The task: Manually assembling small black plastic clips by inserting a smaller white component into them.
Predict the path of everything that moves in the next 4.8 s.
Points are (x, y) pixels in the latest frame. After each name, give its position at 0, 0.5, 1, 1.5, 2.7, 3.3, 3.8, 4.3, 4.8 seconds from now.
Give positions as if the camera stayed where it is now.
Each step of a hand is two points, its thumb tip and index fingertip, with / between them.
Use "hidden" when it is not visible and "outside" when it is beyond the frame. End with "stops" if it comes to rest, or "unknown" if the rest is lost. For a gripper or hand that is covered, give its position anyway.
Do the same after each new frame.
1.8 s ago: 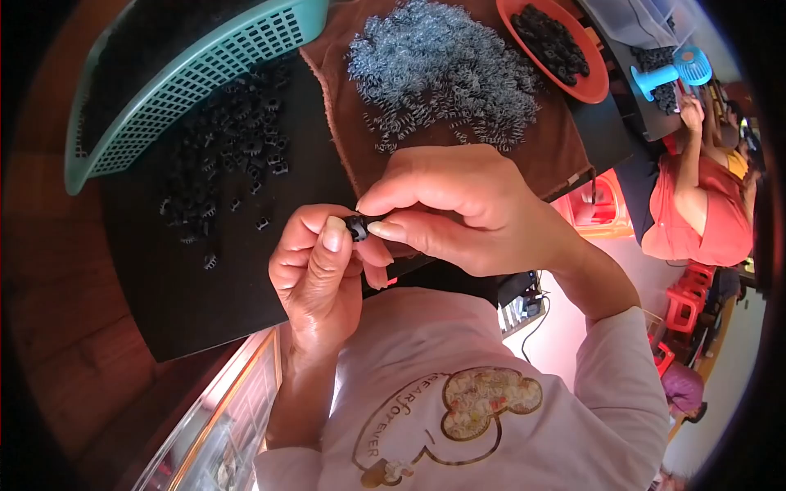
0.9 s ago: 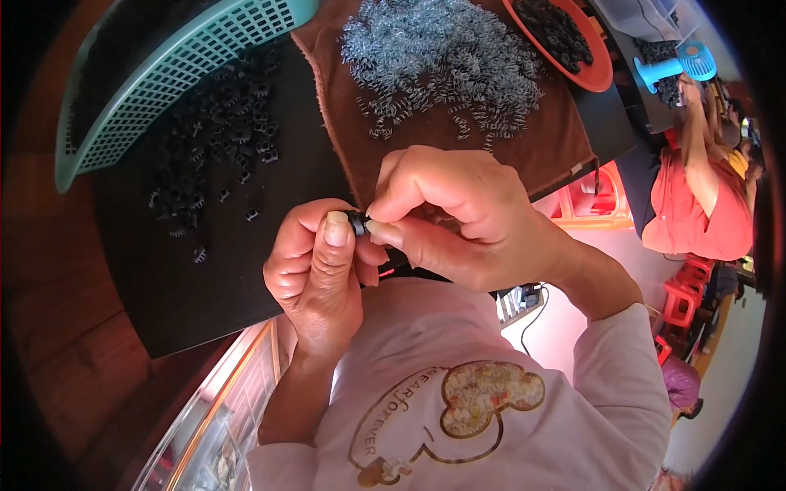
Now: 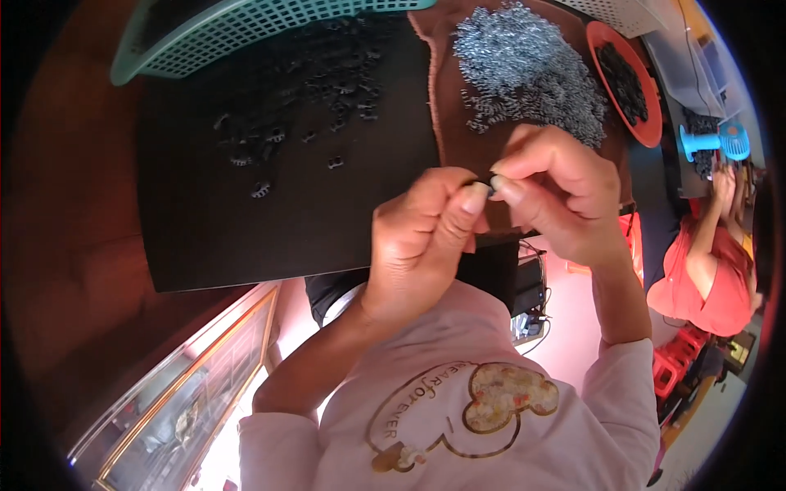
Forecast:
black plastic clip: (484, 188) (474, 200) (475, 198) (487, 209) (485, 212) (487, 215) (485, 213) (481, 213) (489, 215)
left hand: (476, 197)/(482, 193) (467, 210)/(476, 202) (469, 211)/(474, 209) (476, 214)/(481, 212) (474, 208)/(476, 214) (477, 213)/(475, 217) (478, 213)/(477, 213) (473, 213)/(474, 218) (480, 216)/(478, 217)
right hand: (507, 182)/(510, 181) (492, 197)/(500, 199) (489, 211)/(500, 196) (479, 230)/(514, 194) (511, 209)/(513, 210) (515, 211)/(520, 218) (503, 217)/(516, 213) (511, 215)/(522, 213) (514, 215)/(525, 216)

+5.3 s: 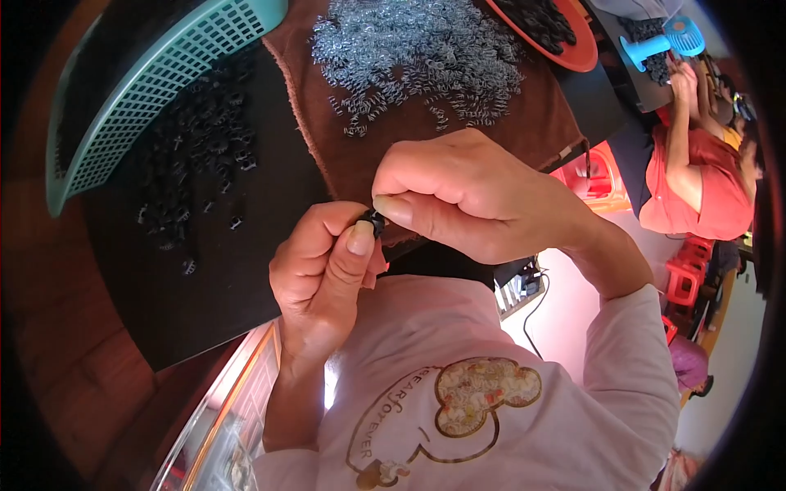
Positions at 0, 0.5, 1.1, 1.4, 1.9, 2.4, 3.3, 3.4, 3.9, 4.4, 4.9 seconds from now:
black plastic clip: (372, 222) (370, 224) (370, 216) (378, 224) (407, 195) hidden hidden hidden hidden hidden hidden
left hand: (362, 230)/(373, 224) (360, 227)/(375, 222) (350, 230)/(366, 219) (353, 229)/(368, 219) (362, 223)/(383, 212) (365, 230)/(386, 217) (391, 253)/(403, 243) (406, 267)/(412, 260) (417, 269)/(416, 263) (412, 262)/(416, 257) (309, 230)/(339, 201)
right hand: (394, 212)/(416, 209) (385, 217)/(394, 210) (376, 254)/(380, 198) (383, 240)/(396, 192) (414, 202)/(424, 155) (551, 8)/outside (243, 186)/(229, 176) (210, 233)/(195, 217) (250, 229)/(217, 223) (246, 235)/(239, 226) (343, 209)/(317, 189)

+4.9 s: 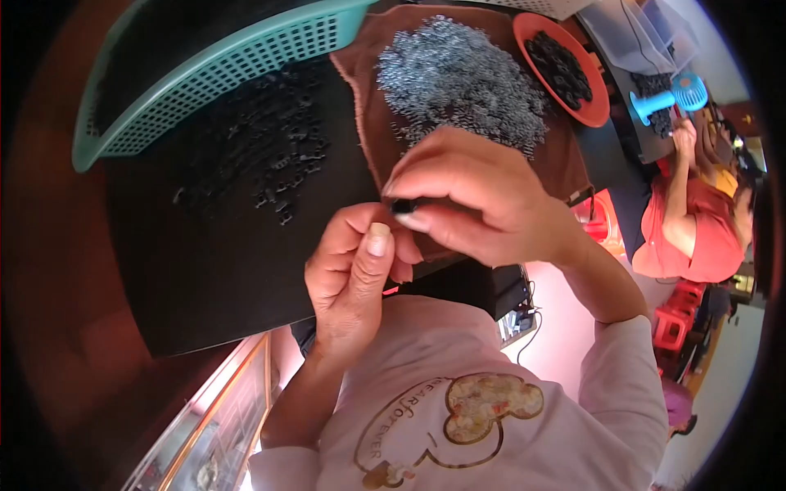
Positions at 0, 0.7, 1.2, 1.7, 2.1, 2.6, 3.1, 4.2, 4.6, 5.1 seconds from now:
black plastic clip: (403, 206) (392, 238) (401, 242) (397, 239) (387, 233) (368, 225) (368, 224) (378, 276) (356, 263) (398, 223)
small metal spring: hidden hidden hidden hidden (472, 130) (383, 202) (374, 217) (386, 275) (362, 260) (404, 220)
left hand: (380, 232)/(402, 213) (371, 240)/(396, 234) (381, 242)/(403, 238) (376, 238)/(400, 236) (366, 232)/(394, 236) (335, 219)/(383, 222) (332, 218)/(380, 221) (352, 277)/(382, 270) (329, 262)/(367, 258) (369, 220)/(406, 226)
right hand: (414, 218)/(400, 197) (518, 166)/(513, 156) (496, 151)/(501, 150) (483, 142)/(489, 138) (484, 137)/(485, 134) (403, 209)/(398, 204) (394, 223)/(382, 209) (318, 218)/(315, 203) (354, 203)/(343, 189) (442, 198)/(440, 187)

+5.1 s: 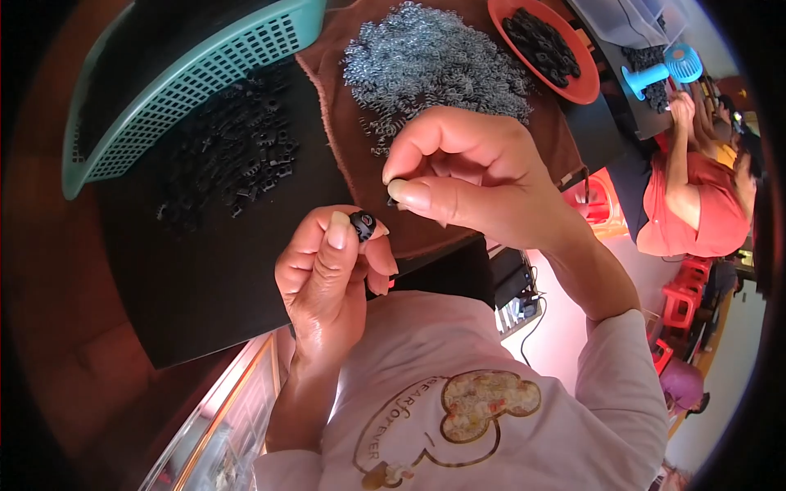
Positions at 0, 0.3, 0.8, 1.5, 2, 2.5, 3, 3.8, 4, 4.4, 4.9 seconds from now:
black plastic clip: (361, 226) (383, 216) (392, 221) (396, 220) (396, 223) (395, 219) (395, 222) (400, 228) (401, 229) (395, 233) (399, 241)
small metal spring: (367, 222) (389, 212) hidden hidden hidden hidden hidden hidden hidden hidden hidden
small black plastic insert: (393, 199) (414, 198) (406, 215) (405, 213) (403, 215) (398, 213) hidden hidden hidden hidden hidden
left hand: (328, 226)/(372, 228) (351, 212)/(390, 219) (363, 220)/(395, 220) (370, 220)/(400, 222) (375, 226)/(394, 223) (375, 226)/(399, 219) (370, 225)/(398, 212) (374, 241)/(397, 213) (377, 242)/(395, 215) (369, 239)/(390, 209) (370, 241)/(388, 215)
right hand: (403, 196)/(401, 184) (434, 199)/(433, 191) (425, 215)/(426, 212) (424, 211)/(430, 214) (419, 219)/(429, 221) (414, 220)/(417, 217) (400, 246)/(419, 202) (413, 236)/(430, 213) (410, 235)/(433, 216) (404, 236)/(406, 209) (410, 245)/(398, 210)

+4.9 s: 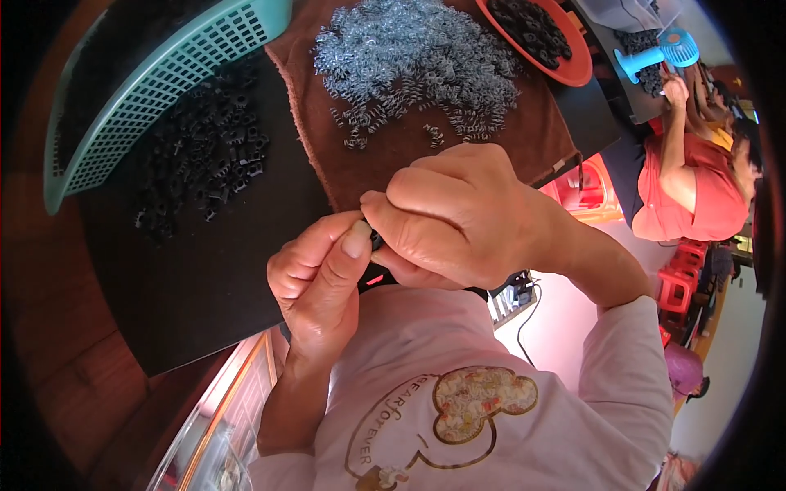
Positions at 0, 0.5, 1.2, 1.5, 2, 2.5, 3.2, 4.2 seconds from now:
black plastic clip: (375, 239) (374, 222) (378, 233) (384, 223) (506, 61) hidden hidden hidden
left hand: (343, 241)/(363, 212) (356, 236)/(387, 220) (350, 242)/(367, 216) (366, 237)/(382, 213) (371, 232)/(395, 205) (367, 234)/(393, 211) (339, 263)/(371, 267) (350, 253)/(375, 264)
right hand: (388, 243)/(370, 207) (398, 224)/(387, 204) (394, 237)/(404, 213) (388, 237)/(375, 180) (502, 81)/(510, 35) (537, 1)/outside (259, 164)/(262, 154) (254, 172)/(249, 167)

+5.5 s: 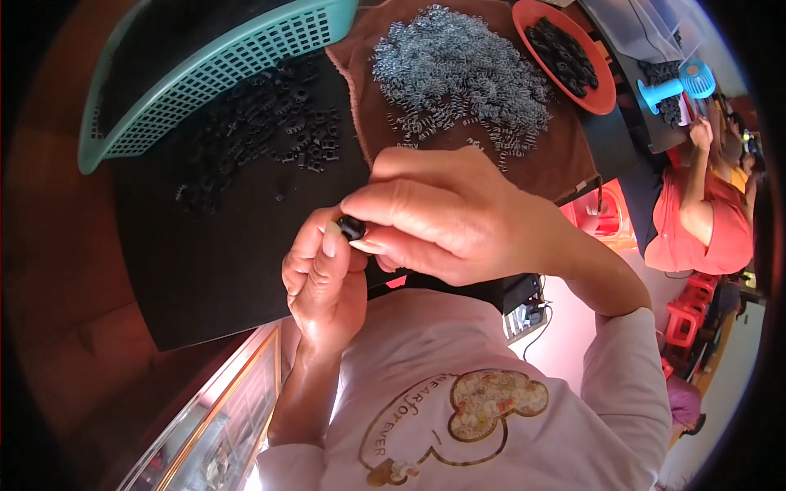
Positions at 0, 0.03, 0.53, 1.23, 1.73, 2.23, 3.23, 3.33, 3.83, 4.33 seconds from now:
black plastic clip: (351, 228) (355, 230) (369, 237) (377, 242) (379, 240) (381, 240) (381, 241) (382, 242) (370, 236) (372, 234)
left hand: (318, 236)/(358, 213) (321, 240)/(358, 217) (345, 243)/(377, 237) (355, 242)/(383, 241) (357, 240)/(386, 240) (359, 238)/(388, 242) (360, 242)/(388, 242) (359, 243)/(389, 243) (348, 235)/(379, 237) (346, 230)/(384, 237)
right hand: (381, 235)/(363, 205) (380, 240)/(359, 208) (521, 149)/(511, 139) (504, 172)/(492, 158) (495, 168)/(498, 158) (498, 160)/(491, 146) (496, 167)/(493, 148) (494, 167)/(493, 147) (490, 166)/(502, 155) (429, 224)/(448, 208)

